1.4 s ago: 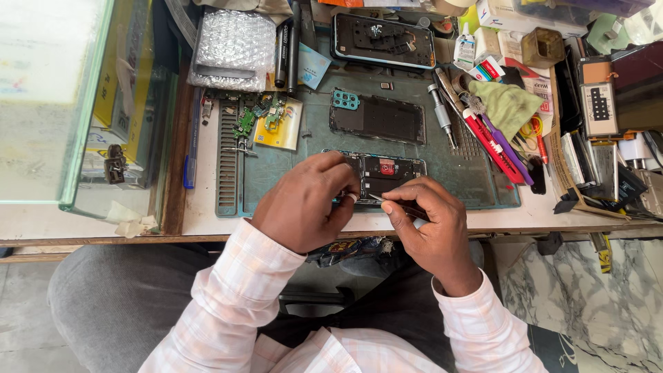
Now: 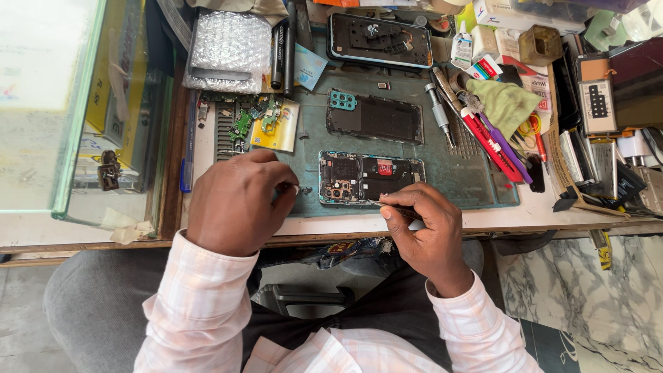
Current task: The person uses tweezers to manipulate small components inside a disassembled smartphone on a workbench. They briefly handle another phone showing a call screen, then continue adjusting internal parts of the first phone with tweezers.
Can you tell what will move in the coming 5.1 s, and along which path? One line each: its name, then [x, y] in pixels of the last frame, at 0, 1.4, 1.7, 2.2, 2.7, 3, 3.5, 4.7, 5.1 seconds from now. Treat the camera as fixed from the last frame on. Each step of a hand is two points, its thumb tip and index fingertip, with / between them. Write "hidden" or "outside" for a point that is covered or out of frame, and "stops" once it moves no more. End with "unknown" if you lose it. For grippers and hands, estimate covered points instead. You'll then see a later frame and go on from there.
metal tweezers: [392, 206] [386, 207] [388, 209] [387, 208] [370, 208] [367, 207] [363, 203] [366, 197] [369, 201]
left hand: [292, 190]/[288, 187] [113, 172]/[110, 153] [127, 174]/[123, 153] [289, 213]/[295, 198] [314, 206]/[315, 185] [314, 208]/[320, 185] [318, 209]/[321, 186] [326, 201]/[324, 179] [320, 203]/[320, 182]
right hand: [381, 207]/[387, 200] [378, 210]/[382, 199] [377, 209]/[382, 201] [377, 211]/[383, 198] [370, 211]/[368, 203] [366, 214]/[363, 205] [363, 208]/[365, 198] [369, 205]/[369, 191] [370, 208]/[367, 192]

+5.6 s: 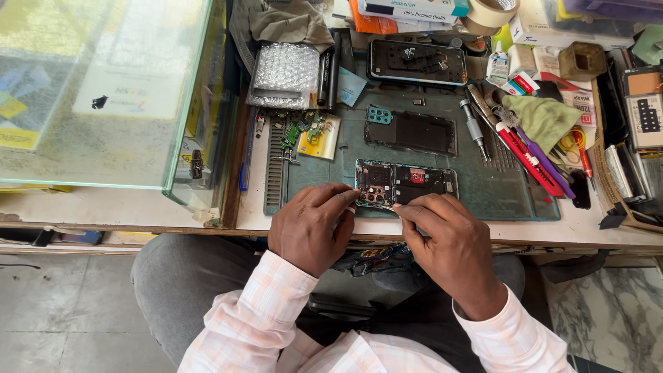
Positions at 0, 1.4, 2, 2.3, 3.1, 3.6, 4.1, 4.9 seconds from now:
metal tweezers: [400, 211] [395, 212] [389, 211] [399, 216] [396, 216] [397, 232] [401, 241] [412, 212]
left hand: [349, 211]/[356, 191] [349, 214]/[355, 198] [350, 214]/[356, 198] [349, 212]/[355, 195] [351, 213]/[357, 194] [371, 234]/[374, 210] [362, 239]/[370, 231] [73, 96]/[72, 55]
right hand: [404, 219]/[400, 208] [398, 221]/[392, 207] [399, 220]/[388, 206] [397, 222]/[394, 208] [397, 218]/[394, 209] [394, 235]/[391, 222] [394, 245]/[390, 230] [403, 213]/[401, 202]

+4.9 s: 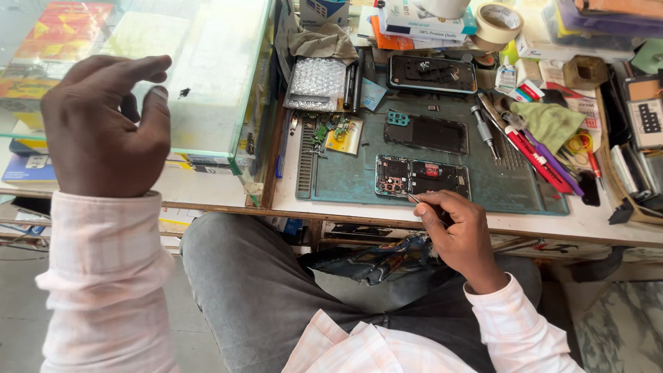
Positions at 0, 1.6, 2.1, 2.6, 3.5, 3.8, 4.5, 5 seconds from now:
metal tweezers: [427, 206] hidden hidden hidden hidden outside [482, 282] [451, 257]
black smartphone with call screen: hidden hidden hidden hidden outside [57, 187] [419, 250] [380, 275]
left hand: [161, 91]/[165, 60] outside outside outside outside outside [363, 227]/[365, 221] [325, 256]/[344, 239]

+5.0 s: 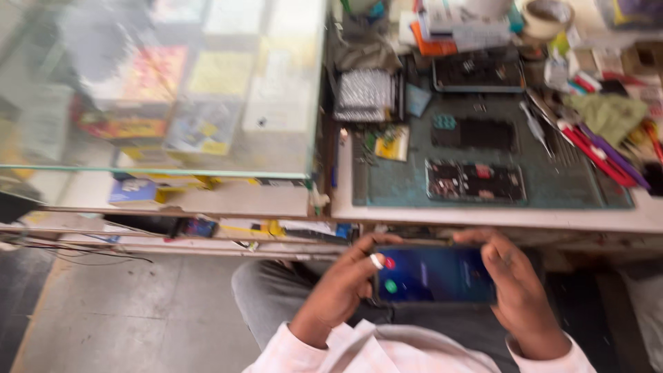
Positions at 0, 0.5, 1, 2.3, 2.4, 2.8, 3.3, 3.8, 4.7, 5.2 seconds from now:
metal tweezers: [507, 256] [513, 253] [542, 254] [555, 274] [552, 271] [549, 250] [550, 223] [551, 194] [499, 211] [496, 213]
black smartphone with call screen: [435, 275] [448, 265] [468, 269] hidden hidden hidden hidden hidden hidden hidden
left hand: [381, 258]/[397, 241] [412, 282]/[411, 246] [427, 284]/[429, 249] [394, 282]/[441, 277] [421, 271]/[453, 259] [474, 285]/[477, 237] [454, 301]/[475, 255] [423, 174]/[420, 160] stops
right hand: [492, 245]/[462, 238] [500, 249]/[481, 229] [533, 245]/[507, 224] [577, 233]/[531, 218] [568, 232]/[529, 220] [549, 226]/[527, 215] [530, 222]/[524, 214] [510, 207]/[496, 194] [472, 211]/[469, 201] [469, 213]/[468, 203]

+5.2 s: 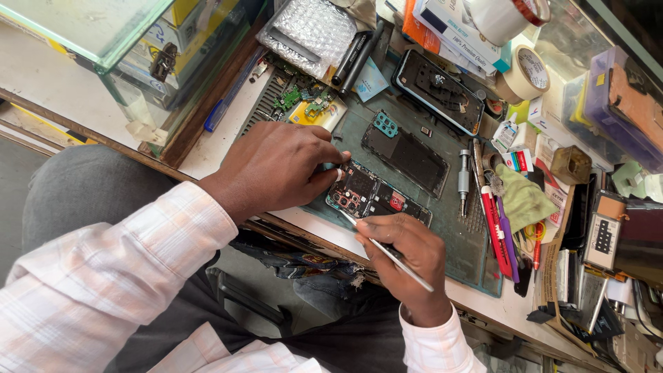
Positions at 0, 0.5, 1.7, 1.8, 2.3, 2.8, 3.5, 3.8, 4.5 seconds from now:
right hand: [360, 239]/[365, 228] [360, 237]/[364, 227] [356, 235]/[362, 227] [356, 235]/[361, 228] [356, 234]/[359, 223] [349, 229]/[351, 223] [351, 229]/[363, 225] [350, 230]/[358, 228] [357, 232]/[364, 224]

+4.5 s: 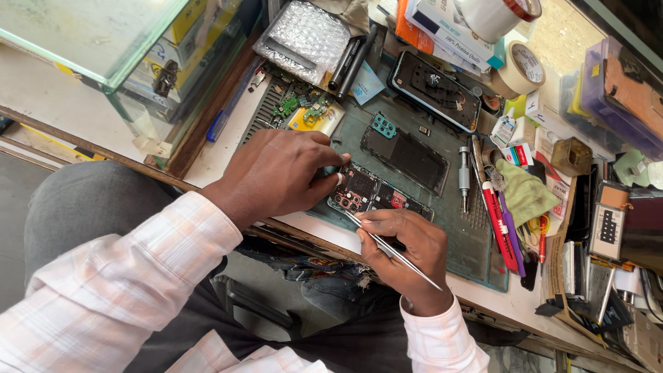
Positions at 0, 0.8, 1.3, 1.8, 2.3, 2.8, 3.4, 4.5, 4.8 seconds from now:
metal tweezers: [392, 250] [380, 250] [385, 247] [383, 251] [381, 248] [377, 247] [379, 243] [396, 237] [391, 244]
left hand: [337, 178]/[340, 164] [334, 178]/[337, 165] [335, 179]/[339, 163] [335, 179]/[339, 164] [335, 176]/[338, 164] [333, 175]/[336, 163] [333, 175]/[334, 163] [324, 200]/[329, 196] [326, 180]/[326, 177]
right hand: [361, 232]/[368, 225] [350, 229]/[355, 226] [354, 230]/[364, 225] [352, 229]/[359, 226] [349, 226]/[356, 223] [345, 225]/[352, 221] [343, 224]/[352, 217] [358, 223]/[370, 215] [354, 226]/[361, 218]

